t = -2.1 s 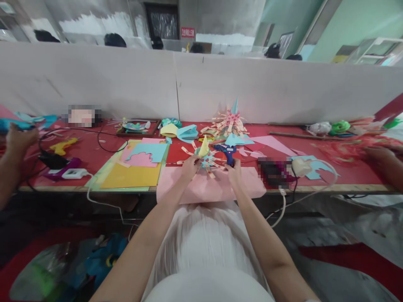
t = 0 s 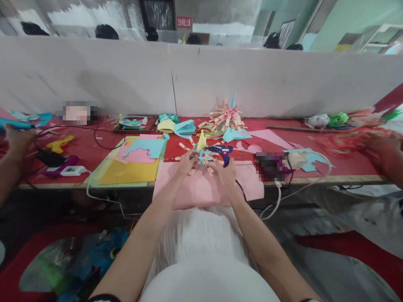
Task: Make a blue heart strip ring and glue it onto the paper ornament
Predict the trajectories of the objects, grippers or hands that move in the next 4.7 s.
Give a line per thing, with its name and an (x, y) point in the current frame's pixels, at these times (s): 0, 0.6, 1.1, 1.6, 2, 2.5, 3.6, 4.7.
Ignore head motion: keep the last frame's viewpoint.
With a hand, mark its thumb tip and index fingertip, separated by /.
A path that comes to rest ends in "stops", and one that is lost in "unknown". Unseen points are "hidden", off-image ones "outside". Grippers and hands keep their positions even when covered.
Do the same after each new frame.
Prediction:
dark blue glue gun: (224, 152) (223, 152) (222, 152) (223, 152) (223, 152) (220, 153) (219, 153) (230, 142)
left hand: (196, 156)/(198, 153) (199, 156)/(199, 155) (198, 157)/(199, 150) (199, 156)/(199, 152) (199, 156)/(198, 152) (191, 148)/(194, 147) (200, 155)/(195, 152) (197, 156)/(193, 153)
right hand: (217, 159)/(225, 156) (217, 160)/(225, 155) (217, 160)/(224, 156) (218, 160)/(225, 156) (218, 160)/(225, 157) (216, 162)/(224, 156) (217, 162)/(222, 156) (229, 151)/(233, 144)

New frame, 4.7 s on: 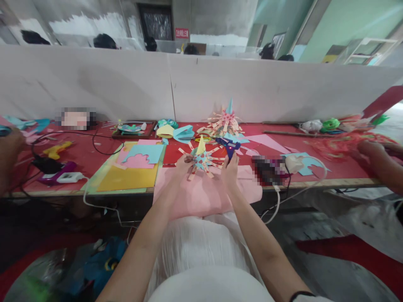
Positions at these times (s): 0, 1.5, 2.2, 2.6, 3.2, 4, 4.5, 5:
dark blue glue gun: (229, 147) (222, 151) stops
right hand: (229, 156)/(232, 149) (206, 160)/(205, 161) (207, 160)/(205, 160) (207, 160)/(205, 160) (204, 162)/(203, 160) stops

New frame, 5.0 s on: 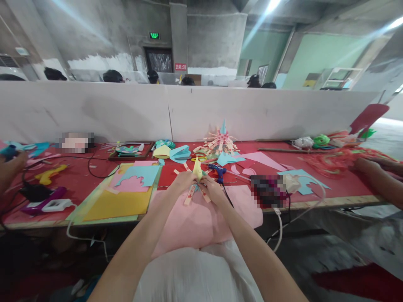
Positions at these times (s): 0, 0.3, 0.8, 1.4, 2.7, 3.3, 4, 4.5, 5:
right hand: (199, 184)/(198, 185) (199, 183)/(198, 185) (201, 183)/(198, 183) (202, 181)/(199, 181) (201, 184)/(200, 183) (201, 185)/(201, 184) (202, 184)/(201, 183) (203, 183)/(201, 184) (205, 180)/(202, 177)

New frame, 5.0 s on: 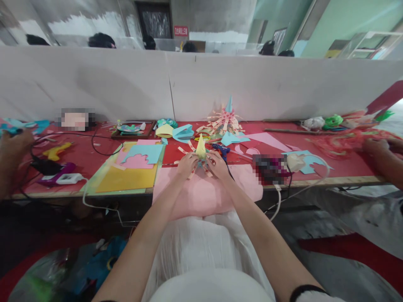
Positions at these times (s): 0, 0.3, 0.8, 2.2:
left hand: (198, 159)/(199, 161) (198, 159)/(199, 160) (182, 154)/(185, 149) (189, 156)/(191, 156)
right hand: (208, 158)/(204, 155) (215, 154)/(211, 153) (221, 158)/(215, 156) (226, 153)/(227, 154)

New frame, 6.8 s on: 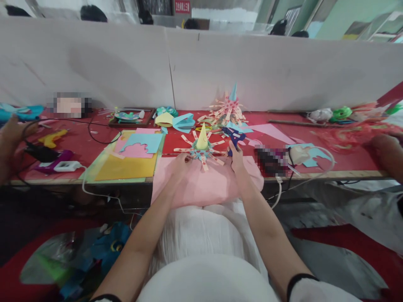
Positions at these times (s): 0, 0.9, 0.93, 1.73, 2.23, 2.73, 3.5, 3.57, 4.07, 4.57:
dark blue glue gun: (234, 137) (226, 141) (227, 141) (232, 148) (232, 149) (232, 150) (229, 152) (229, 152) (229, 154) (228, 156)
left hand: (191, 160)/(193, 159) (191, 160)/(193, 158) (191, 160)/(193, 158) (192, 161)/(194, 158) (190, 159)/(194, 159) (193, 157)/(195, 154) (204, 154)/(203, 154) stops
right hand: (230, 143)/(229, 148) (221, 144)/(222, 145) (221, 144)/(222, 145) (227, 146)/(224, 152) (232, 152)/(231, 154) (231, 151)/(228, 153) unknown

